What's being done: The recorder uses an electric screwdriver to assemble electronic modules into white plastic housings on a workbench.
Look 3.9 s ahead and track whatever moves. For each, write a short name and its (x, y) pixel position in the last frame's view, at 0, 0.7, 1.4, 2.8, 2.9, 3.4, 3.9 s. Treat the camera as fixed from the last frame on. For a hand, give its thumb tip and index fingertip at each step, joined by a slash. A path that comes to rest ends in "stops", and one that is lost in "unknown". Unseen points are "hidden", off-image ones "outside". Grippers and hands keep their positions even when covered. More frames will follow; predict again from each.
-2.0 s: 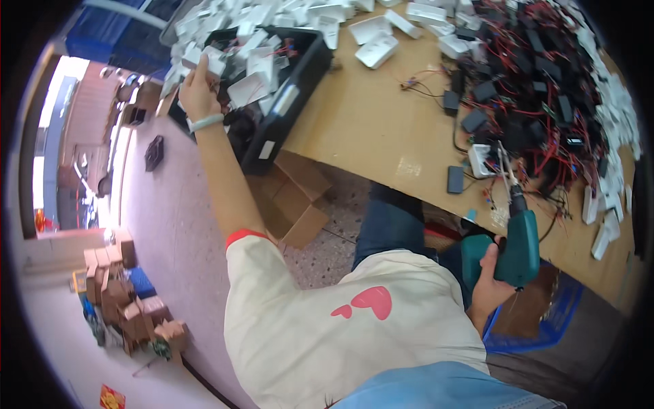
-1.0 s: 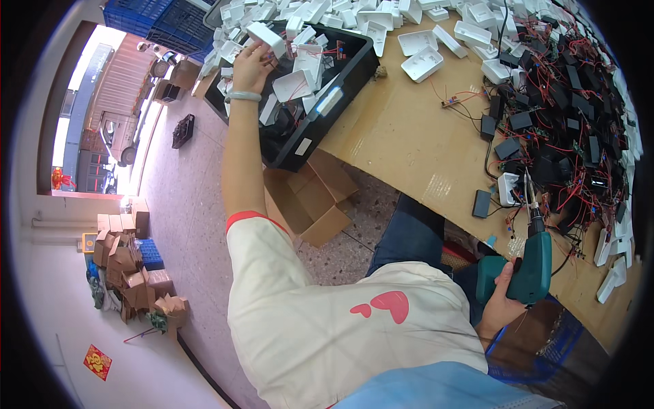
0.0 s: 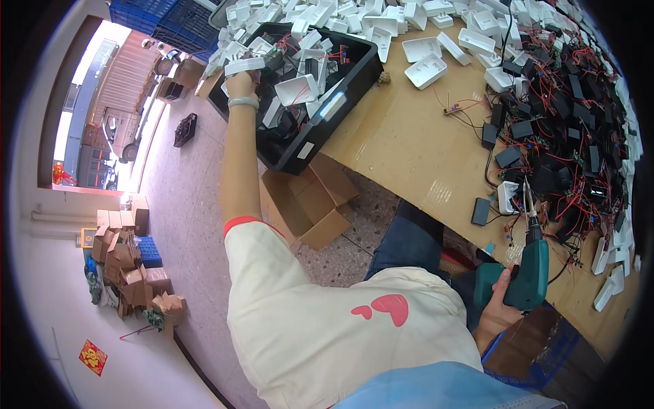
left hand: (245, 64)/(244, 60) (265, 63)/(260, 60) (273, 70)/(262, 61) (268, 71)/(265, 77) (264, 70)/(258, 67) (262, 81)/(268, 69) (255, 69)/(257, 66)

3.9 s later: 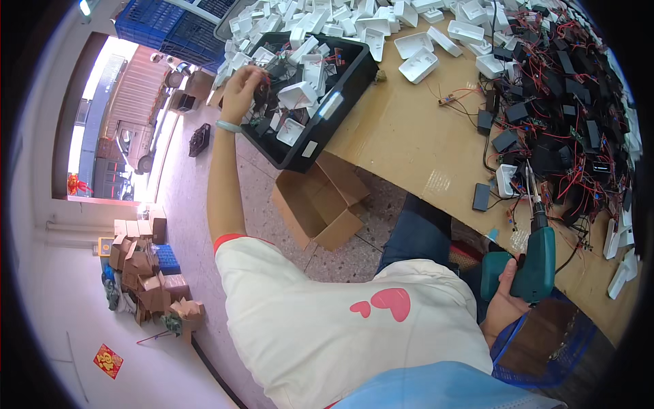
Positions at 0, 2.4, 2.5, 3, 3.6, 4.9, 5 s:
teal electric screwdriver: (536, 260) (535, 274) (534, 271) (535, 269) (528, 270) (494, 269) (487, 266)
white plastic housing: (418, 66) (418, 66) (418, 66) (418, 66) (440, 136) (453, 158) (455, 159)
black battery holder with wires: (261, 95) (418, 138) stops
left hand: (261, 74)/(263, 71) (437, 205)/(458, 193) (444, 202)/(457, 193) (407, 103)/(403, 102) (427, 138)/(431, 130) (445, 158)/(443, 154) (449, 160)/(448, 155)
right hand: (512, 261)/(520, 255) (507, 268)/(523, 260) (506, 268)/(522, 259) (509, 266)/(523, 258) (501, 268)/(515, 259) (470, 271)/(488, 264) (467, 271)/(484, 263)

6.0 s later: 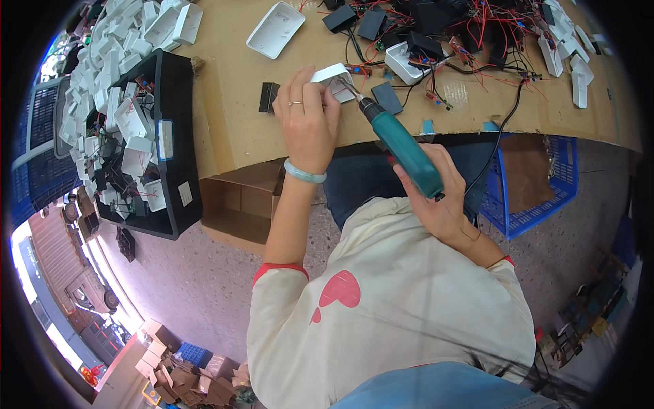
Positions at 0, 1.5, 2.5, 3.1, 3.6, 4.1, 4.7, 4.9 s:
teal electric screwdriver: (403, 148) hidden (395, 148) (415, 158) (443, 168) (431, 165) (401, 143) (399, 143)

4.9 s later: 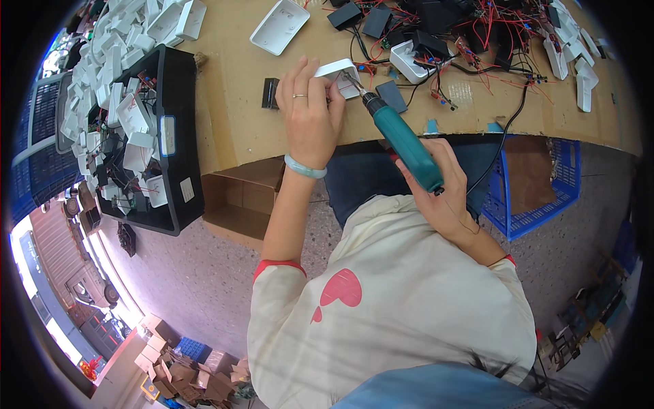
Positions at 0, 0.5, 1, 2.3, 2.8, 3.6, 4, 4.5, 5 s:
teal electric screwdriver: (404, 143) (403, 147) (404, 150) (472, 165) (399, 147) (386, 134) (386, 133) (384, 136) (382, 140)
white plastic housing: (336, 79) (337, 79) (337, 80) (332, 80) (311, 77) stops
left hand: (333, 86)/(326, 85) (333, 87)/(327, 83) (333, 88)/(327, 84) (335, 94)/(331, 89) (308, 87)/(301, 83) (310, 90)/(304, 87) stops
right hand: (404, 165)/(414, 145) (408, 167)/(415, 148) (410, 171)/(418, 149) (443, 180)/(452, 157) (399, 168)/(407, 147) (386, 157)/(394, 134) (387, 157)/(395, 134) (390, 159)/(396, 138) (400, 164)/(397, 140)

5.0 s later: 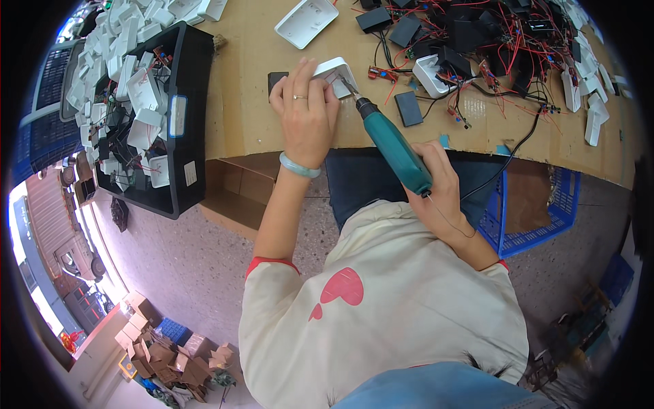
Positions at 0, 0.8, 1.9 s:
teal electric screwdriver: (393, 147) (413, 159) (502, 153)
white plastic housing: (332, 78) (332, 79) (83, 130)
left hand: (327, 87)/(324, 86) (327, 89)/(323, 86) (109, 113)/(99, 131)
right hand: (407, 173)/(408, 150) (414, 187)/(420, 159) (470, 166)/(483, 149)

